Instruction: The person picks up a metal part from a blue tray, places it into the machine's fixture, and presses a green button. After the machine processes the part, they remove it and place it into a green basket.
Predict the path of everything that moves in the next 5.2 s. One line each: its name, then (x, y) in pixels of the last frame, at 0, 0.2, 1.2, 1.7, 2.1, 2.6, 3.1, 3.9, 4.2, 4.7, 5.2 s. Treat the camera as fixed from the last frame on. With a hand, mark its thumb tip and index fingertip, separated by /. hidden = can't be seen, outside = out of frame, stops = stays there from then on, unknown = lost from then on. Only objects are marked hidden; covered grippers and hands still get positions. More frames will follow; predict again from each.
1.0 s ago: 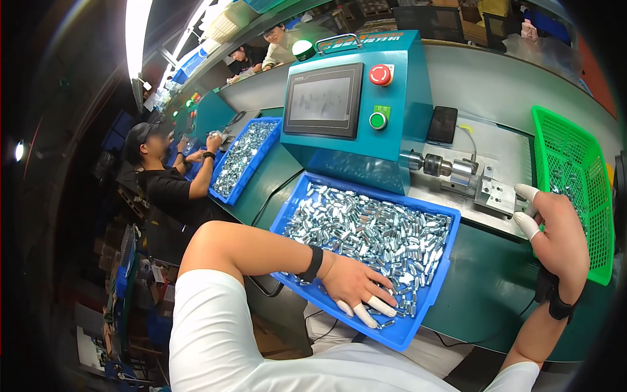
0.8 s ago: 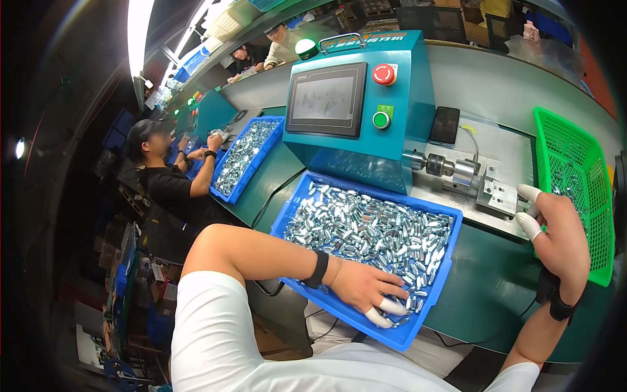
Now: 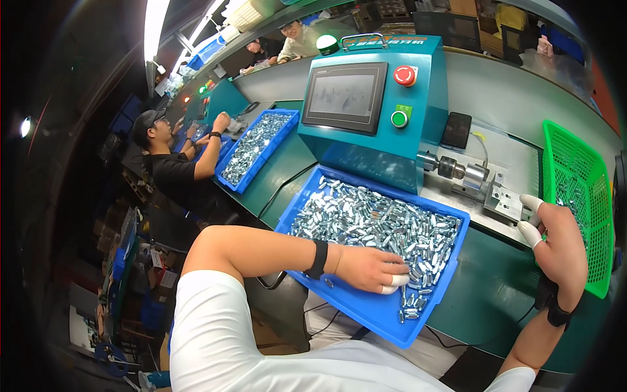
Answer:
sliding metal fixture block: (504, 203) (504, 203) (504, 203) (499, 194) (500, 196) (493, 192) (482, 189) (484, 190) (493, 190) (499, 192) (508, 198)
small silver metal part: hidden hidden hidden (454, 197) (496, 186) hidden hidden hidden hidden hidden hidden
left hand: (383, 285)/(394, 285) (386, 263)/(404, 258) (402, 234)/(419, 227) (448, 203)/(456, 194) (483, 184)/(494, 181) (455, 214)/(468, 208) (423, 240)/(433, 234) (419, 240)/(429, 233) (420, 247)/(430, 235) (418, 250)/(430, 241) (413, 251)/(432, 243)
right hand: (527, 231)/(527, 201) (532, 232)/(531, 201) (522, 226)/(521, 204) (509, 210)/(512, 205) (507, 211)/(510, 208) (501, 211)/(498, 206) (491, 209)/(487, 201) (487, 201)/(490, 201) (494, 202)/(500, 201) (488, 207)/(489, 186) (555, 191)/(564, 182)

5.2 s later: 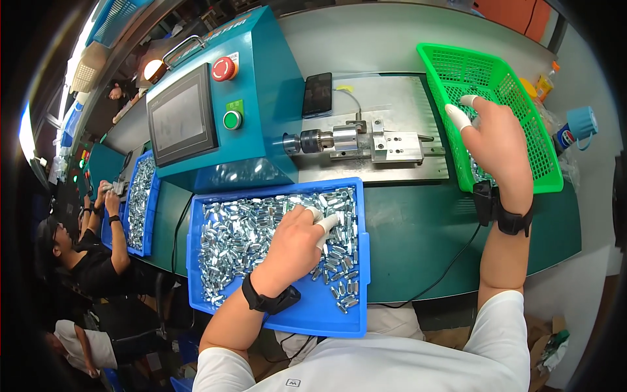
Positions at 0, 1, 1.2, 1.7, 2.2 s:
small silver metal part: hidden (347, 160) (373, 131) (378, 133) (377, 134)
left hand: (320, 237)/(335, 222) (340, 168)/(349, 156) (363, 136)/(367, 128) (365, 135)/(375, 127) (360, 134)/(372, 127)
right hand: (453, 111)/(462, 98) (413, 145)/(409, 118) (414, 152)/(408, 133) (408, 163)/(409, 155) (397, 161)/(401, 153)

